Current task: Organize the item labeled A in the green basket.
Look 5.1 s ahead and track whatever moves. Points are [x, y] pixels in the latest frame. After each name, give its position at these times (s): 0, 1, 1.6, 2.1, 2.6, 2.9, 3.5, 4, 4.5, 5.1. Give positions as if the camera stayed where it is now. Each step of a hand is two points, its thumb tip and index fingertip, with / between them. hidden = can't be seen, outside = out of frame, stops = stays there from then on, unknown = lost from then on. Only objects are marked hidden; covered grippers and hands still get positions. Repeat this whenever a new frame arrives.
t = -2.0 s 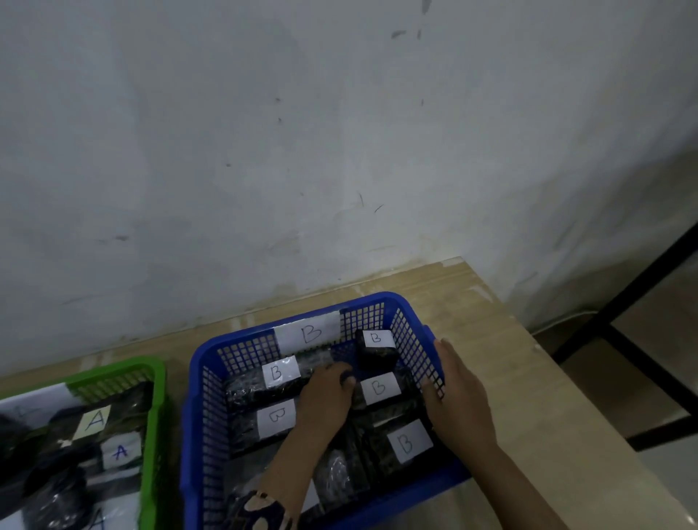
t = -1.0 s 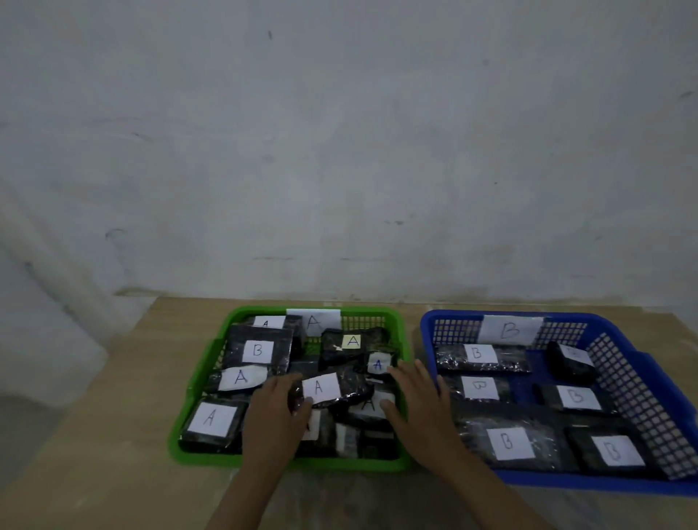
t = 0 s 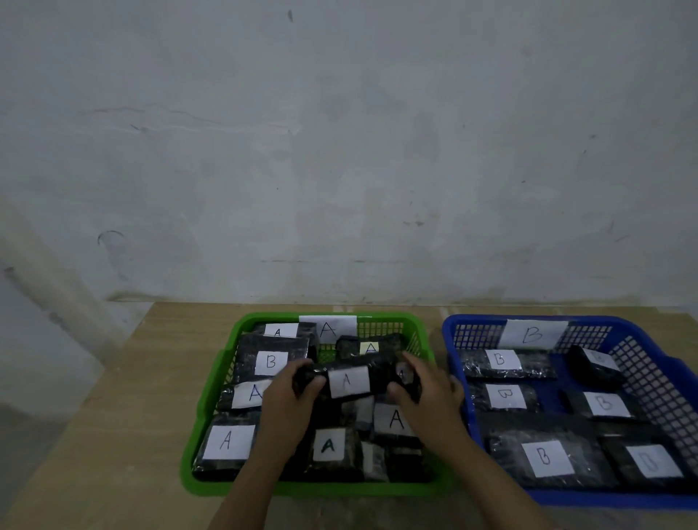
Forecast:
long black package labeled A: [353, 379] [376, 351] [379, 345] [379, 338] stops
small black package with blue A: [404, 373] [406, 373] [406, 381] [405, 379] [387, 373] [328, 368] [300, 374] [246, 368] [265, 358] [261, 356]
medium black package with large black A: [395, 421] [395, 421] [395, 421] [395, 421] [395, 421] [393, 417] [392, 392] [361, 377] [358, 371] [320, 383]
left hand: [320, 375]/[315, 359] [348, 339]/[343, 335] [367, 352]/[360, 329] [368, 346]/[357, 329] [381, 366]/[380, 341] [324, 362]/[315, 339] [293, 366]/[281, 340] [233, 361]/[236, 344] [252, 352]/[247, 336] [297, 365]/[296, 344]
right hand: [392, 372]/[404, 342] [415, 360]/[414, 339] [411, 371]/[412, 349] [412, 367]/[413, 346] [394, 358]/[393, 348] [384, 404]/[388, 367] [399, 379]/[399, 365] [365, 368]/[367, 357] [358, 360]/[361, 347] [345, 368]/[342, 349]

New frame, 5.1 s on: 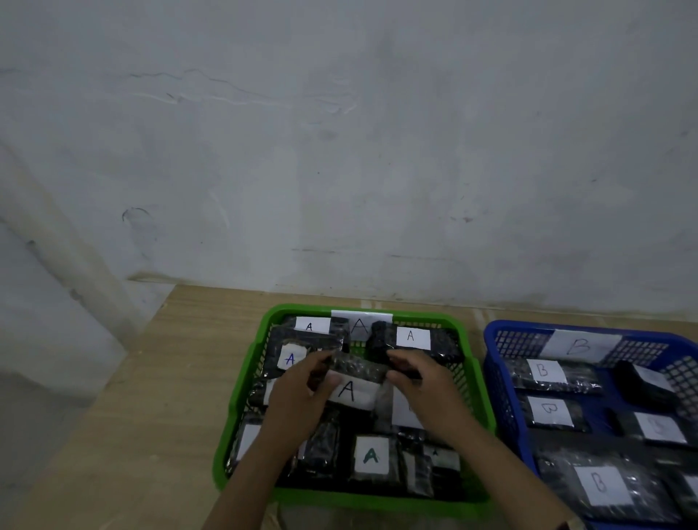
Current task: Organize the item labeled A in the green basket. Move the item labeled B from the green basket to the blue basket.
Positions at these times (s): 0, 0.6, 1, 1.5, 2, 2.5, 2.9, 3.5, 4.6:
medium black package with large black A: [356, 385] [300, 383] [311, 380] [291, 381] stops
wide shiny package labeled B: [401, 409] [408, 408] [437, 369] [461, 401] [577, 431] [685, 430] outside outside [697, 484]
left hand: [337, 367]/[334, 343] [283, 369]/[271, 340] [325, 363]/[315, 345] [444, 383]/[434, 334] [567, 436]/[536, 376] [654, 423]/[653, 403] [681, 431]/[683, 402] [683, 471]/[665, 435] [381, 391]/[377, 372]
right hand: [386, 372]/[383, 351] [410, 413]/[422, 370] [451, 363]/[456, 356] [484, 383]/[483, 360] [621, 425]/[625, 400] outside outside outside [501, 445]/[460, 380]

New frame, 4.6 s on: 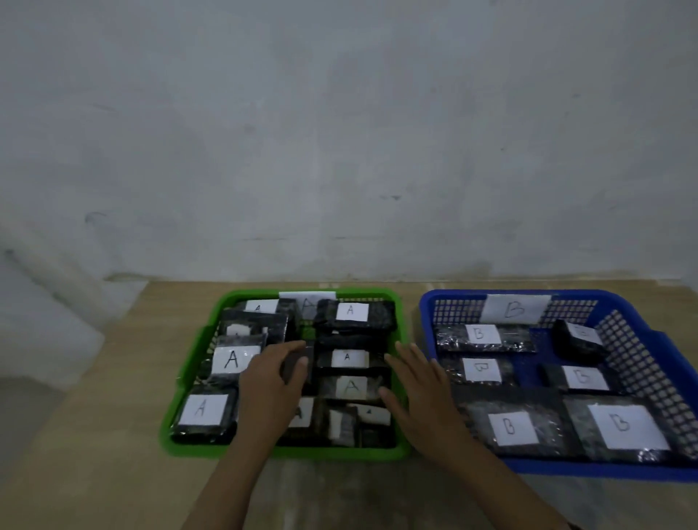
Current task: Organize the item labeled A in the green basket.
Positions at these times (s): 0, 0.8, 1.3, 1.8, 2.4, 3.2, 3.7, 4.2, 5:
medium black package with large black A: [236, 358] [236, 358] [236, 358] [236, 358] [236, 358] [252, 364] [319, 368] [346, 361] [363, 364]
small black package with green A: [303, 415] [287, 399] [269, 370] [249, 357] [300, 392] [269, 421] stops
square black package with thin red A: [204, 412] [204, 412] [204, 412] [204, 412] [204, 412] [204, 412] [204, 412] [206, 418] [299, 350]
left hand: [303, 357]/[302, 341] [296, 391]/[284, 389] [267, 358]/[264, 357] [243, 343]/[250, 335] [254, 361]/[258, 349] [241, 351]/[230, 332] [237, 368]/[233, 345] [214, 413]/[212, 382] [299, 332]/[295, 326]
right hand: [389, 392]/[382, 344] [326, 430]/[334, 396] [329, 425]/[336, 391] [342, 407]/[333, 390] [304, 381]/[303, 376] [271, 381]/[295, 372] [316, 362]/[331, 350] [341, 357]/[358, 322] [384, 411]/[380, 374]

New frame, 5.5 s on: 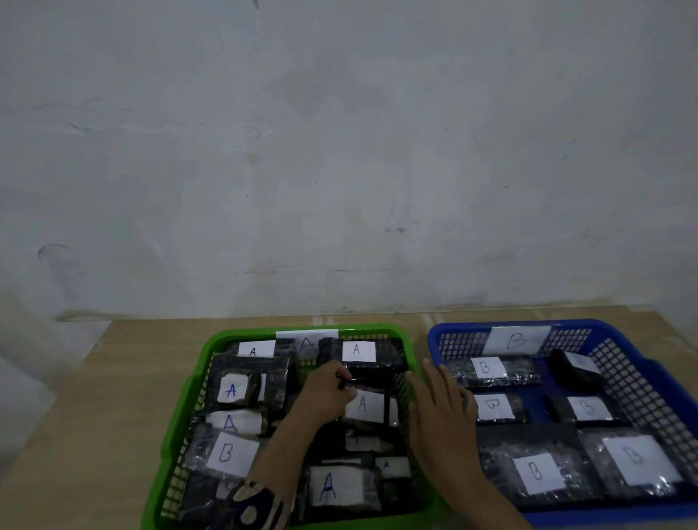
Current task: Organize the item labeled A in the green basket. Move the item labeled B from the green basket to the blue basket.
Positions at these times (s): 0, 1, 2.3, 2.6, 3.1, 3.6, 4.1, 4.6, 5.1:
small black package with green A: [279, 492] [279, 492] [392, 471] [391, 473] [396, 468] stops
square black package with thin red A: [368, 408] [372, 411] [383, 405] stops
narrow shiny package labeled B: [227, 454] [227, 454] [258, 437] [265, 438] [334, 450] [455, 451] [560, 418] [615, 426] [639, 466]
left hand: [353, 385]/[352, 378] [261, 397]/[259, 391] [227, 423]/[221, 426] [236, 422]/[232, 424] [304, 429]/[302, 438] [419, 446]/[422, 432] [497, 416]/[486, 392] [586, 412]/[573, 382] [617, 452]/[620, 440]
right hand: [415, 398]/[412, 376] [361, 408]/[359, 397] [398, 445]/[393, 425] [412, 464]/[391, 455] [418, 454]/[407, 428] [492, 436]/[487, 411] [602, 417]/[602, 391] [647, 417]/[654, 393] outside

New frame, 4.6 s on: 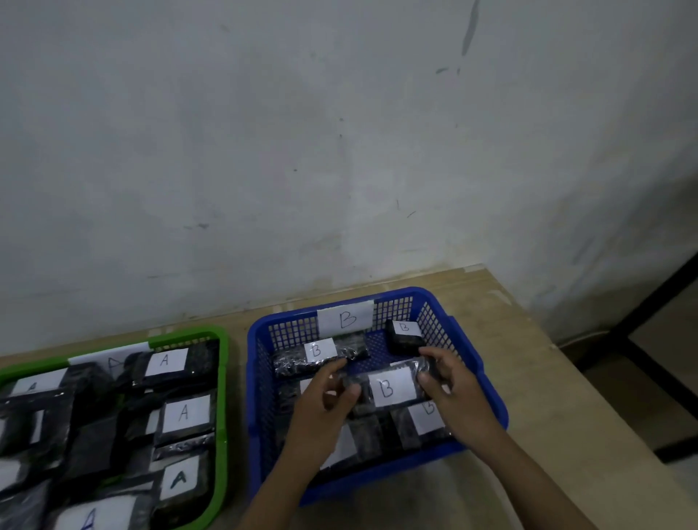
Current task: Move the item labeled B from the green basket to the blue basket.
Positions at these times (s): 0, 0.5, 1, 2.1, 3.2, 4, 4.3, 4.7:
narrow shiny package labeled B: [390, 387] [425, 417] [432, 419] [407, 371] [415, 366] stops
left hand: [356, 381]/[351, 355] [404, 409]/[407, 398] [415, 405]/[417, 387] [387, 355]/[390, 350] outside outside outside outside
right hand: [416, 373]/[415, 351] [500, 368]/[488, 358] [485, 380]/[478, 359] [468, 361]/[470, 342] [63, 484]/[95, 445] outside/[38, 475] outside/[30, 483] outside/[19, 484]

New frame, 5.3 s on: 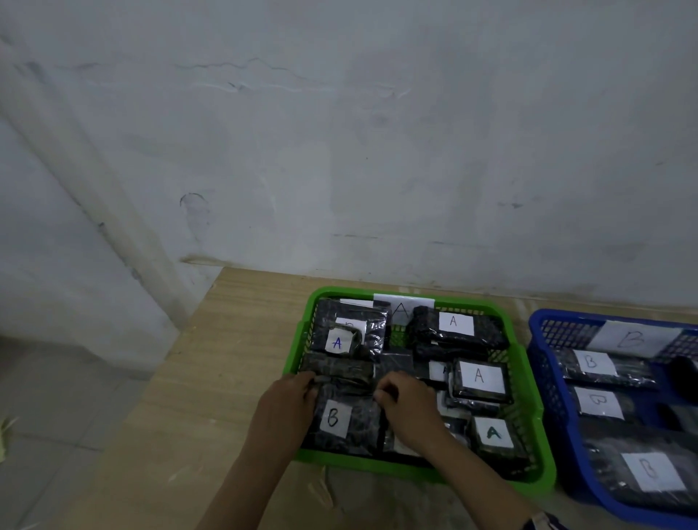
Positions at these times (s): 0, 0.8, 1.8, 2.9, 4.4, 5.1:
large flat black package labeled B: [341, 420] [355, 393] [663, 399] [593, 386] [607, 388] [607, 388]
slim black package with blue A: [338, 367] [338, 367] [338, 367] [338, 367] [343, 380] [340, 417]
matte black box labeled A: [395, 364] [395, 364] [395, 364] [395, 364] [395, 364] [371, 371]
left hand: [314, 375]/[316, 359] [326, 357]/[327, 345] [608, 381]/[586, 352] [617, 385]/[569, 342] [322, 405]/[324, 381] [301, 431]/[323, 399]
right hand: [372, 390]/[375, 400] [397, 356]/[389, 357] outside [605, 385]/[641, 354] [395, 399]/[396, 375] [412, 388]/[409, 364]

